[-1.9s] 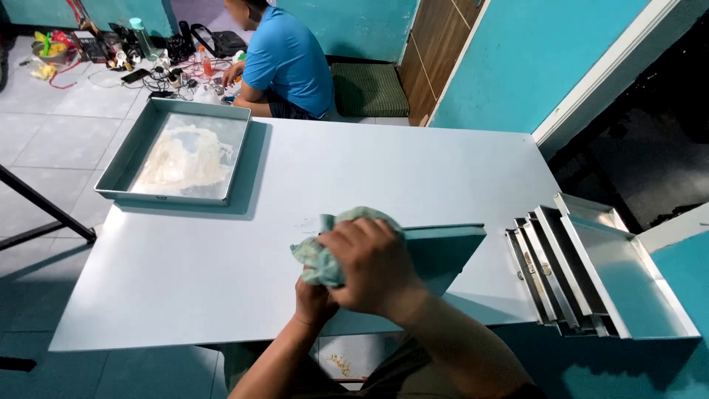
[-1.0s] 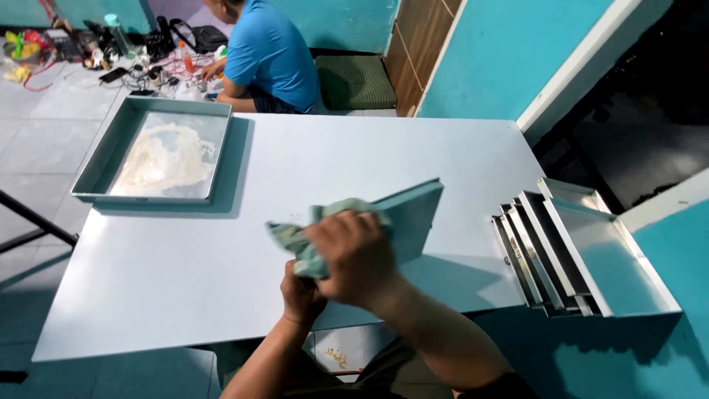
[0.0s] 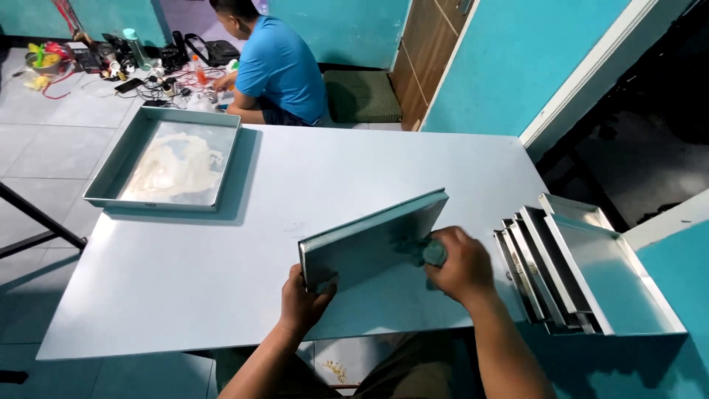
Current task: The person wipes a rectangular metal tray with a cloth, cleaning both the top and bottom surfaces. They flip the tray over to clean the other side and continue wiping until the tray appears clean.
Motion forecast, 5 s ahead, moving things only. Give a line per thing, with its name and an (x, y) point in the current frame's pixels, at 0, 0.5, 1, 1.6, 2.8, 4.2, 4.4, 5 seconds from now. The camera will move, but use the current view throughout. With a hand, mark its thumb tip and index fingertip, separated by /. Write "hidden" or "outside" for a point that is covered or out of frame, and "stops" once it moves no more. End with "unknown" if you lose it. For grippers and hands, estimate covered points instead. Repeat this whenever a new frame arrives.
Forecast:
shallow metal tray: (371, 244) (391, 252) (384, 238) (374, 253) (370, 259) (370, 249) (372, 245) (412, 242)
green cloth: (428, 252) (424, 264) (450, 283) (446, 218) (401, 231) (398, 248) (440, 229) (323, 250)
left hand: (334, 283)/(313, 269) (345, 279)/(338, 263) (318, 252)/(305, 245) (333, 248)/(316, 251) (340, 255)/(321, 256) (338, 254)/(312, 250) (340, 250)/(314, 250) (335, 265)/(319, 255)
right hand: (428, 263)/(432, 237) (426, 275)/(409, 239) (454, 261)/(442, 239) (456, 226)/(456, 209) (413, 237)/(407, 226) (409, 250)/(395, 234) (445, 233)/(437, 217) (325, 255)/(328, 233)

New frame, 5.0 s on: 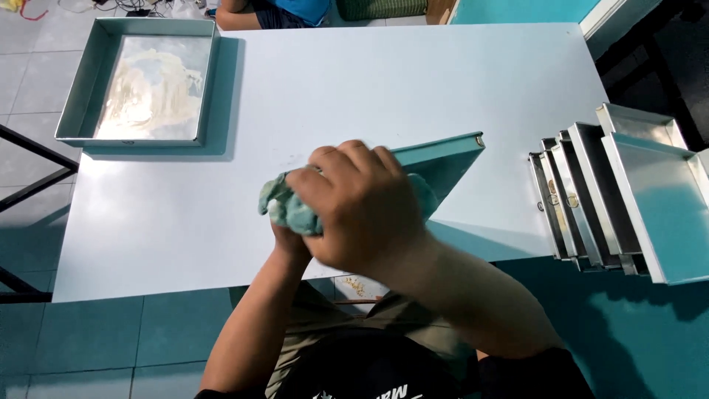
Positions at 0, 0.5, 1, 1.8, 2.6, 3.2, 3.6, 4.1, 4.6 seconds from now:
shallow metal tray: (421, 177) (388, 190) (390, 189) (389, 197) (393, 194) (377, 199) (382, 199) (373, 208) (367, 202)
green cloth: (295, 205) (473, 171) (482, 215) (405, 180) (470, 159) (418, 169) (391, 190) (424, 189) (403, 193)
left hand: (329, 207)/(311, 196) (343, 219)/(314, 198) (308, 214)/(280, 213) (348, 207)/(315, 202) (346, 198)/(313, 190) (338, 200)/(304, 189) (352, 175)/(321, 170) (330, 160)/(310, 166) (321, 159)/(300, 168)
right hand: (298, 210)/(299, 183) (466, 184)/(469, 141) (485, 198)/(504, 157) (416, 187)/(415, 177) (478, 169)/(478, 159) (426, 179)/(438, 169) (393, 201)/(402, 187) (408, 190)/(426, 170) (403, 201)/(401, 179)

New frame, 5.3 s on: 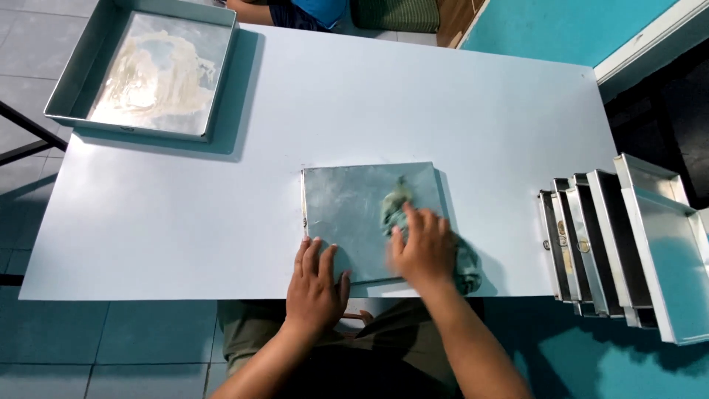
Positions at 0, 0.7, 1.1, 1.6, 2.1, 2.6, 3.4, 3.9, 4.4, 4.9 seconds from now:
shallow metal tray: (373, 223) (369, 232) (369, 233) (371, 233) (373, 229) (372, 231) (374, 231) (376, 234) stops
green cloth: (408, 219) (370, 236) (408, 191) (346, 190) (337, 206) (329, 216) (385, 196) (411, 203) (364, 247) (373, 259)
left hand: (346, 272)/(334, 249) (325, 271)/(319, 245) (330, 274)/(320, 245) (330, 276)/(320, 244) (327, 274)/(320, 242) (328, 273)/(317, 239) (330, 271)/(318, 246) (329, 282)/(301, 247) (327, 282)/(311, 246) (342, 290)/(313, 248)
right hand: (396, 229)/(407, 207) (347, 240)/(349, 217) (397, 189)/(411, 175) (335, 191)/(338, 169) (311, 214)/(309, 198) (303, 232)/(291, 209) (374, 203)/(379, 178) (407, 226)/(416, 195) (351, 263)/(350, 238) (350, 283)/(337, 260)

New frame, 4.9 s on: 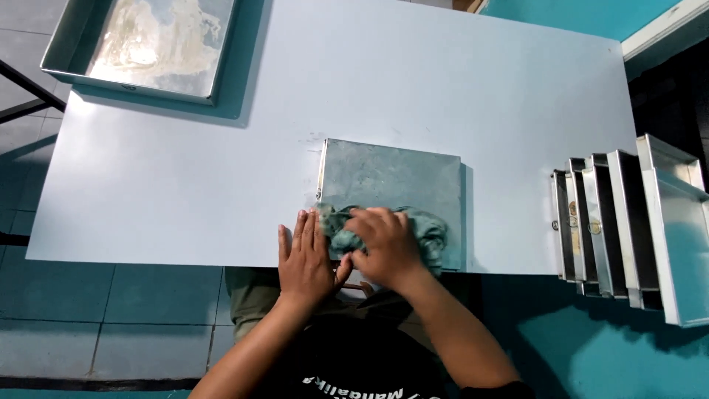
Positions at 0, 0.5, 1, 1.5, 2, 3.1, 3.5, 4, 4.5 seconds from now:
shallow metal tray: (390, 206) (391, 206) (394, 206) (394, 206) (407, 210) (396, 205) (442, 206) (390, 213) (390, 214)
green cloth: (382, 228) (436, 239) (382, 238) (410, 234) (377, 240) (373, 222) (415, 238) (380, 249) (448, 217)
left hand: (350, 257)/(323, 215) (353, 258)/(323, 214) (350, 262)/(324, 215) (351, 264)/(326, 220) (347, 271)/(335, 221) (355, 267)/(331, 219) (350, 264)/(336, 216) (373, 192)/(381, 163) (377, 194)/(383, 164)
right hand: (359, 251)/(347, 227) (453, 249)/(438, 236) (391, 251)/(361, 238) (421, 244)/(399, 221) (388, 253)/(359, 244) (373, 232)/(349, 215) (425, 249)/(397, 234) (373, 261)/(350, 253) (459, 229)/(441, 208)

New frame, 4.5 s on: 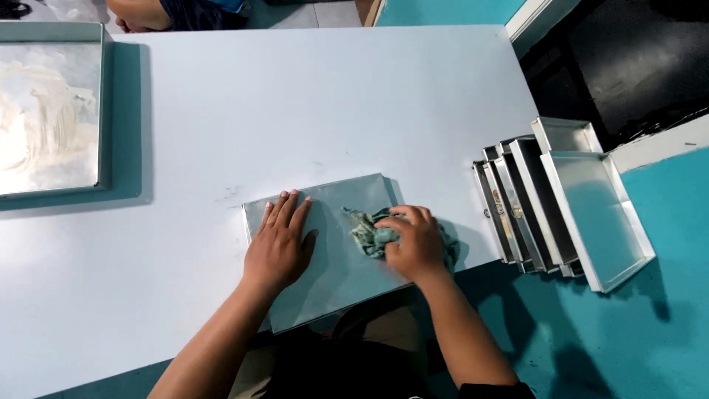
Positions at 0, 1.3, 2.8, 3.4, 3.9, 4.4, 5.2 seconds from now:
green cloth: (388, 235) (420, 207) (448, 259) (470, 265) (366, 253) (358, 201) (360, 199)
left hand: (312, 234)/(310, 203) (292, 226)/(283, 201) (294, 313)/(294, 324) (238, 304)/(261, 291) (341, 312)/(331, 299) (336, 306)/(323, 312) (339, 304)/(321, 308)
right hand: (401, 244)/(379, 228) (404, 191)/(412, 181) (443, 227)/(432, 220) (458, 237)/(446, 220) (367, 271)/(365, 250) (348, 198)/(347, 183) (349, 191)/(355, 191)

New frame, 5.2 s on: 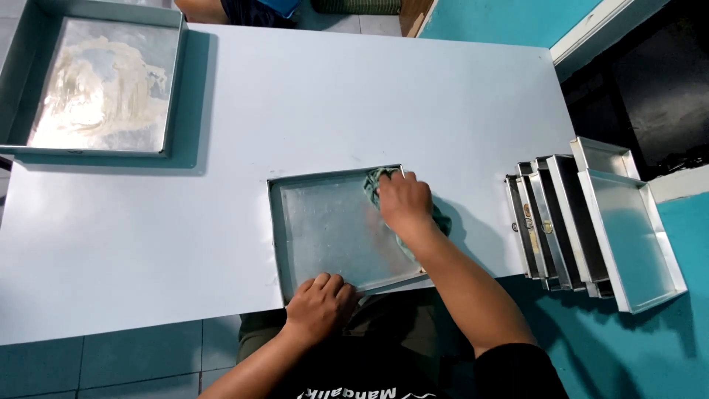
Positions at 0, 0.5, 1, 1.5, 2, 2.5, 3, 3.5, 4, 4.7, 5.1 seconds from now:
shallow metal tray: (347, 233) (345, 233) (349, 234) (348, 234) (348, 233) (344, 230) (341, 230) (338, 229) stops
green cloth: (390, 197) (396, 257) (381, 195) (390, 259) (371, 196) (375, 239) (363, 242) (355, 194) (347, 253) (308, 238) (303, 204)
left hand: (362, 292)/(344, 294) (363, 291)/(343, 295) (363, 292)/(345, 293) (360, 288)/(345, 291) (361, 291)/(343, 292) (361, 286)/(343, 289) (359, 286)/(339, 291) (355, 284)/(340, 287) (350, 287)/(336, 293) (341, 285)/(331, 297) (347, 284)/(332, 296)
right hand: (381, 188)/(386, 190) (398, 265)/(403, 277) (376, 190)/(375, 190) (384, 267)/(380, 267) (363, 197)/(370, 204) (371, 231)/(363, 237) (361, 242)/(355, 252) (337, 184)/(334, 176) (327, 250)/(323, 251) (288, 251)/(278, 246) (281, 203)/(281, 197)

